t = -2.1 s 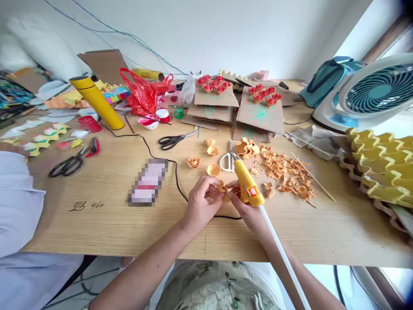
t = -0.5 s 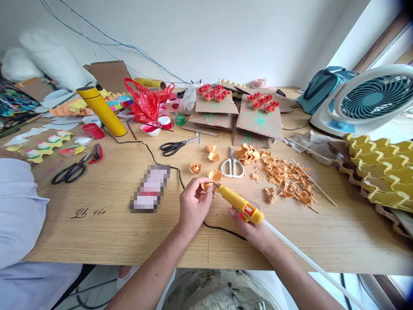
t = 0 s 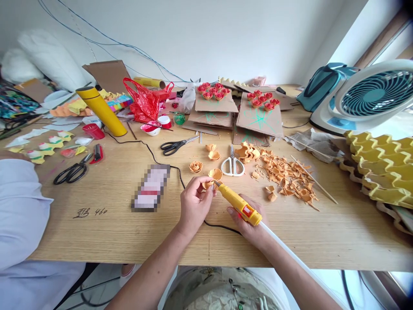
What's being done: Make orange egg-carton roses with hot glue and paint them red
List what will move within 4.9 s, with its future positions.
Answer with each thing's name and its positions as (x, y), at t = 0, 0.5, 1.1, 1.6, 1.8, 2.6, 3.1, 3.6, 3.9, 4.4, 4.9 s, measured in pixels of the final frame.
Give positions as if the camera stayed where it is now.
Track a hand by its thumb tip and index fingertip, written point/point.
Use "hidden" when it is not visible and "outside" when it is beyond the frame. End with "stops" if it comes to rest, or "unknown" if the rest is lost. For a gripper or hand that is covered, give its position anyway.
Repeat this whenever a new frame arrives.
yellow hot glue gun: (238, 203) (238, 204) (237, 204) (237, 205) (242, 203) (252, 187) (251, 190) (250, 192) (249, 194) (251, 197) (250, 203)
orange egg-carton rose: (208, 185) (208, 185) (207, 184) (207, 184) (210, 186) (226, 196) (226, 194) (229, 194) (227, 195) (225, 191) (224, 191)
left hand: (213, 185)/(214, 182) (214, 185)/(214, 183) (212, 184)/(212, 182) (212, 184)/(212, 181) (216, 185)/(214, 182) (224, 196)/(223, 192) (224, 195)/(227, 192) (226, 199)/(231, 194) (230, 203)/(228, 197) (228, 199)/(225, 193) (225, 197)/(225, 191)
right hand: (227, 207)/(239, 216) (226, 208)/(240, 217) (226, 209)/(239, 218) (227, 208)/(240, 217) (229, 207)/(240, 218) (231, 197)/(237, 197) (230, 197)/(237, 200) (231, 198)/(235, 198) (230, 198)/(234, 199) (232, 200)/(234, 201) (233, 202)/(232, 200)

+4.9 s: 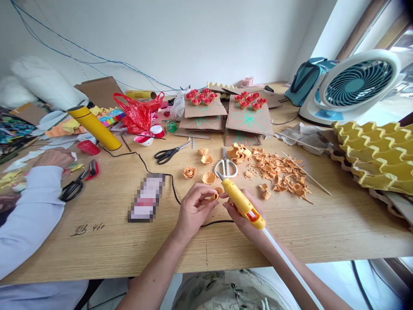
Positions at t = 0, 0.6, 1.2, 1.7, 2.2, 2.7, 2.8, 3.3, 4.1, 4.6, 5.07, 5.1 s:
yellow hot glue gun: (242, 203) (245, 206) (244, 204) (241, 204) (235, 204) (236, 205) (235, 205) (234, 206) (234, 206) (234, 205) (249, 194) (249, 194)
orange egg-carton rose: (216, 195) (216, 197) (215, 194) (208, 191) (203, 190) stops
left hand: (217, 200)/(217, 194) (219, 202)/(217, 197) (216, 201)/(218, 196) (209, 196)/(211, 190) (206, 193)/(206, 188) (205, 194)/(207, 189) (206, 194)/(206, 189) (206, 194)/(208, 189) (205, 193)/(207, 189) (205, 193)/(207, 189) stops
right hand: (225, 204)/(224, 202) (226, 206)/(229, 205) (226, 205)/(229, 207) (227, 205)/(235, 215) (224, 206)/(234, 216) (224, 207)/(235, 217) (224, 207)/(234, 217) (224, 208)/(235, 217) (224, 206)/(234, 217) (224, 206)/(235, 216) (232, 198)/(237, 207) (234, 197)/(238, 206)

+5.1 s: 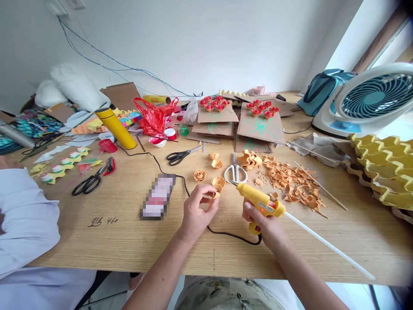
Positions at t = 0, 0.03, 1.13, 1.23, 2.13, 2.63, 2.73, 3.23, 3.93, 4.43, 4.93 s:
yellow hot glue gun: (260, 201) (260, 201) (244, 190) (243, 190) (244, 188) stops
orange egg-carton rose: (215, 193) (215, 193) (227, 200) stops
left hand: (216, 197)/(216, 191) (216, 197)/(216, 190) (226, 204)/(226, 202) (226, 204)/(227, 201) (227, 203)/(228, 202) (227, 204)/(228, 201) (227, 204)/(228, 201) (229, 205)/(227, 204) (229, 205)/(229, 204) (231, 208)/(230, 203) (229, 204)/(231, 203)
right hand: (243, 203)/(246, 213) (245, 202)/(247, 212) (228, 201)/(233, 200) (229, 203)/(235, 199) stops

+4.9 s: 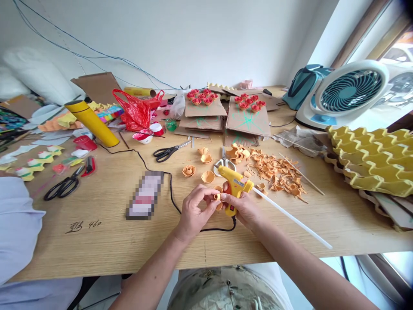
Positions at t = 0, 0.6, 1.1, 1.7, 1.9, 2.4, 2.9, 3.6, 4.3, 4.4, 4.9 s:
yellow hot glue gun: (235, 182) (237, 181) (236, 182) (236, 182) (237, 182) (240, 186) (233, 192) (230, 195) stops
orange egg-carton rose: (216, 197) (219, 195) (219, 194) (218, 196) (218, 196) (207, 186) (200, 183) stops
left hand: (218, 198)/(220, 197) (223, 204)/(219, 190) (224, 203)/(220, 188) (221, 201)/(218, 192) (220, 200)/(219, 189) (208, 191)/(207, 180) (202, 187)/(199, 173) stops
right hand: (220, 195)/(225, 191) (222, 192)/(226, 190) (223, 192)/(226, 190) (223, 194)/(225, 190) (223, 194)/(225, 190) (227, 192)/(226, 200) (220, 202)/(223, 205) (218, 202)/(226, 209) (220, 201)/(229, 211) stops

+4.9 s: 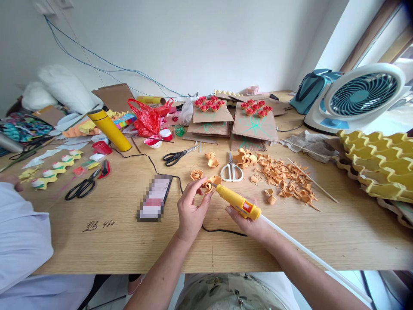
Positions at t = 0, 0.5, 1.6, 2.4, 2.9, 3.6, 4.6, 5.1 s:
yellow hot glue gun: (237, 201) (236, 204) (236, 205) (237, 206) (237, 207) (237, 206) (238, 207) (233, 209)

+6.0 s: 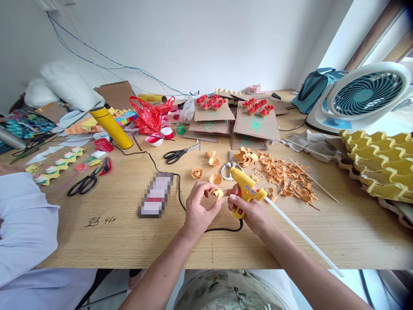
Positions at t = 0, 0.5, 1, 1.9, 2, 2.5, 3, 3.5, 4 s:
left hand: (219, 196)/(217, 191) (224, 199)/(222, 197) (226, 200)/(223, 199) (226, 200)/(224, 198) stops

